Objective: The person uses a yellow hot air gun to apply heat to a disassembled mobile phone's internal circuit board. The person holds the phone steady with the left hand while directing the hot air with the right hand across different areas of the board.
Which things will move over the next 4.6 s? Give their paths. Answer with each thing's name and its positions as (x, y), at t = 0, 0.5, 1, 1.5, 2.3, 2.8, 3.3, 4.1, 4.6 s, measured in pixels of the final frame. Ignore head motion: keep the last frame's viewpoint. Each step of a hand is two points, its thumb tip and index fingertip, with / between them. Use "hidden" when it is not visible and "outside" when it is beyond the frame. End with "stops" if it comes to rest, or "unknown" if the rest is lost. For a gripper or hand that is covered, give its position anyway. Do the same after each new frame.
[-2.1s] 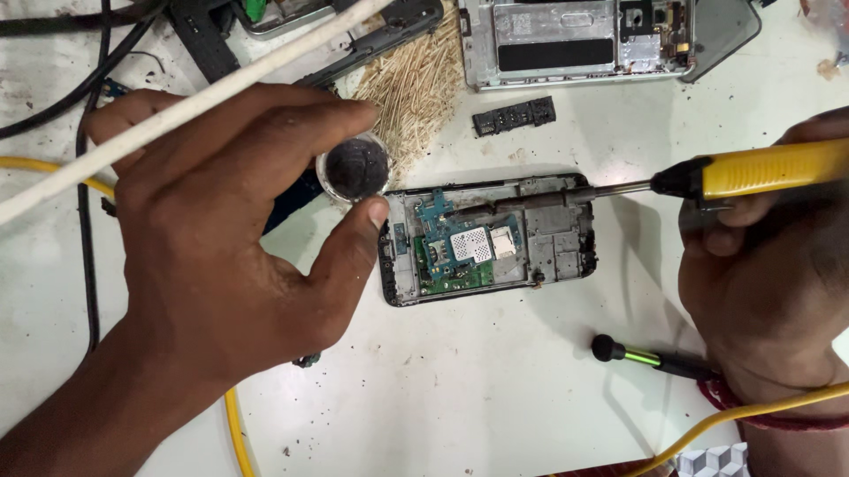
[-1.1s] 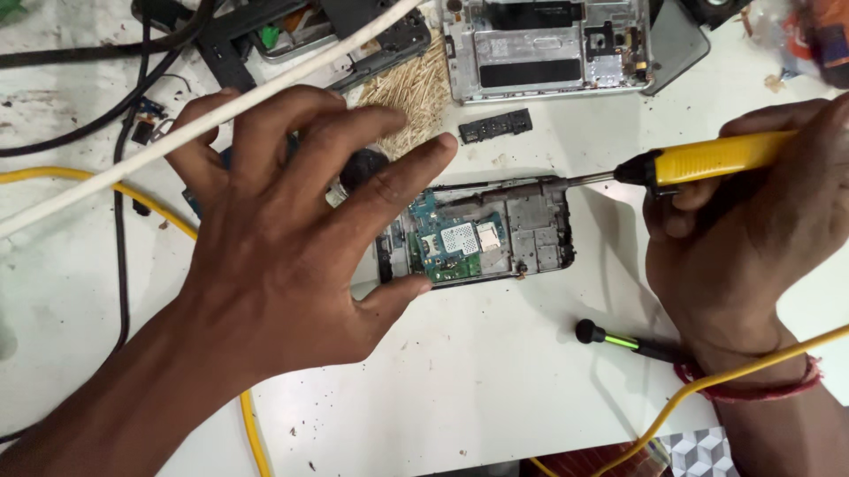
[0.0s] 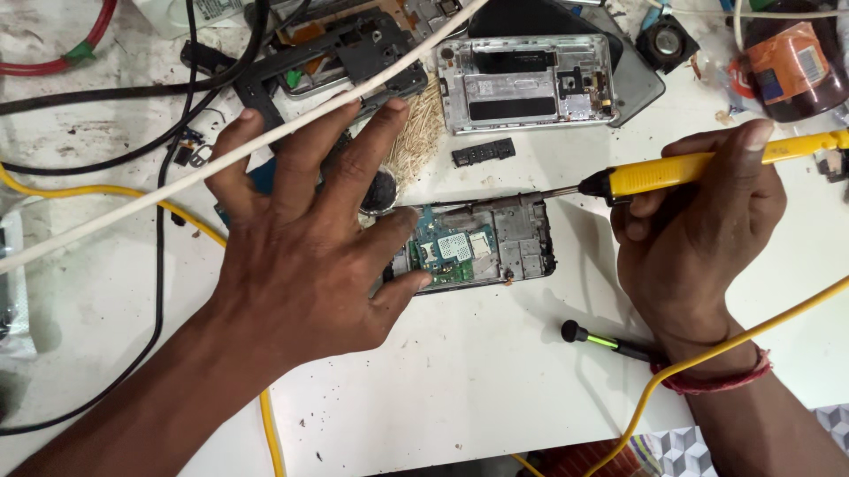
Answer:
yellow soldering iron: (650, 176) (652, 173) (650, 176) (642, 177) (643, 175) (635, 169) (637, 170) (625, 183) (614, 180)
left hand: (419, 284)/(397, 235) (419, 281)/(396, 230) (418, 282)/(395, 231) (417, 279)/(395, 231) (415, 277)/(396, 226) (411, 271)/(391, 225) (405, 258)/(393, 213) (407, 270)/(406, 204) (405, 280)/(404, 216)
right hand: (763, 146)/(668, 183) (769, 146)/(673, 182) (768, 148)/(672, 184) (758, 145)/(665, 185) (759, 145)/(666, 180) (755, 132)/(659, 159) (752, 136)/(666, 152) (718, 149)/(644, 162) (708, 147)/(634, 161)

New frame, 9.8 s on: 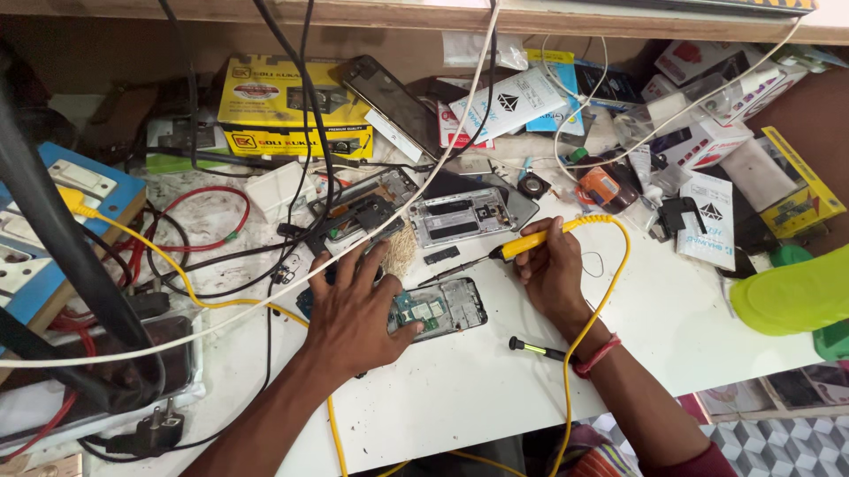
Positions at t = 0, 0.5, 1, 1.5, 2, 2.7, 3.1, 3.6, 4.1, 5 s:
small round flux tub: (378, 274) (378, 274) (378, 274) (378, 274) (378, 274) (378, 274) (378, 274) (378, 276) (378, 278) (333, 261)
left hand: (415, 330)/(395, 291) (414, 335)/(396, 294) (414, 333)/(396, 293) (413, 333)/(396, 291) (413, 333)/(395, 291) (416, 332)/(393, 294) (412, 334)/(394, 296) (380, 295)/(393, 260) (393, 289)/(388, 258) (340, 275)/(332, 250)

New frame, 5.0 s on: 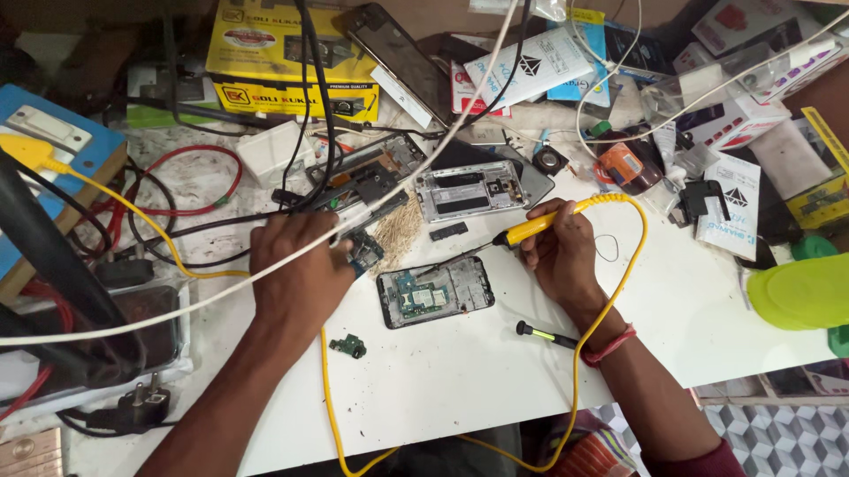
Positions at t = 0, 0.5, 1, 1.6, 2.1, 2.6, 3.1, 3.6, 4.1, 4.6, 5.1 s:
small round flux tub: (334, 237) (293, 222) stops
blue circuit board with silver shields: (419, 295) (419, 295) (419, 295) (419, 296) (419, 296) (417, 299) (419, 294) (416, 294) (414, 293) (413, 293) (406, 272)
left hand: (341, 253)/(333, 225) (308, 237)/(298, 206) (399, 290)/(395, 259) (405, 312)/(404, 277) (403, 314)/(402, 277) (404, 327)/(401, 280) (403, 316)/(400, 284) (396, 319)/(400, 304) (402, 317)/(403, 305) (386, 301)/(397, 294) (388, 268)/(392, 260)

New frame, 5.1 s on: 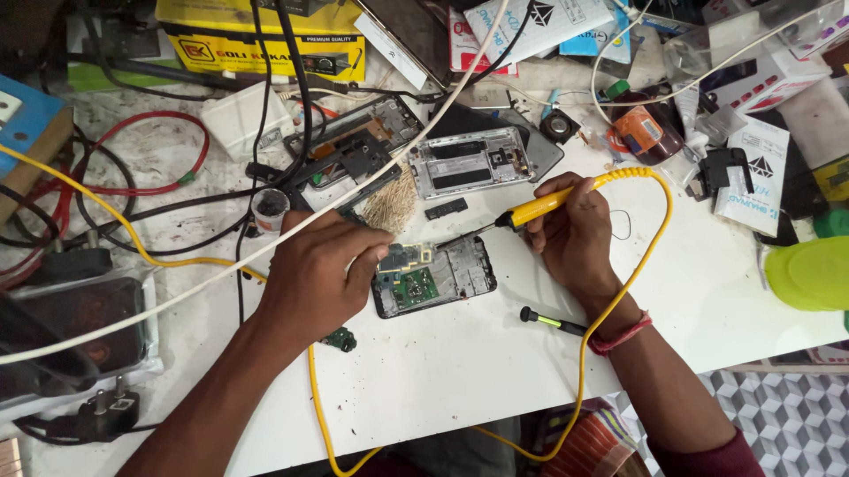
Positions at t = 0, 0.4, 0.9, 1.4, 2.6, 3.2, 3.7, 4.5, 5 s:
blue circuit board with silver shields: (402, 257) (370, 228) (369, 227) (371, 227) (371, 230) (371, 232) (388, 237) (393, 238) (396, 239)
left hand: (382, 253)/(386, 244) (360, 232)/(363, 217) (359, 231)/(363, 217) (359, 231)/(363, 219) (360, 229)/(362, 217) (360, 231)/(364, 219) (367, 237)/(376, 229) (367, 245)/(386, 221) (370, 238)/(375, 235)
right hand: (594, 178)/(544, 194) (592, 180)/(543, 194) (591, 178)/(542, 195) (588, 180)/(541, 195) (587, 180)/(541, 196) (585, 180)/(540, 196) (582, 180)/(539, 193) (572, 180)/(533, 193) (539, 205)/(529, 199)

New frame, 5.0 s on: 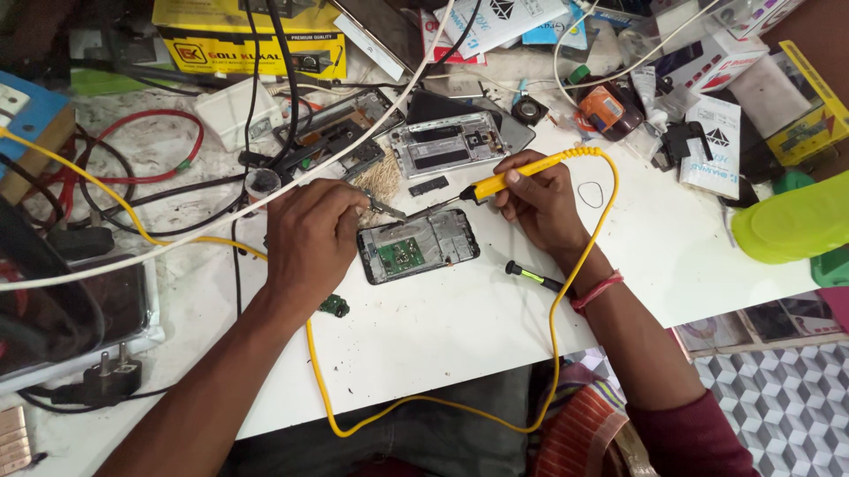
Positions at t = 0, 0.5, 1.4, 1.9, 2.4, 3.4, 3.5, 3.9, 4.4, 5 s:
blue circuit board with silver shields: (379, 205) (380, 203) (370, 195) (371, 195) (373, 192) (368, 191) stops
left hand: (355, 206)/(359, 202) (359, 217)/(364, 203) (352, 203)/(357, 187) stops
right hand: (510, 173)/(501, 169) (508, 178)/(503, 169) (508, 180)/(500, 174) (507, 183)/(498, 176) (517, 174)/(501, 176) (537, 158)/(515, 170) stops

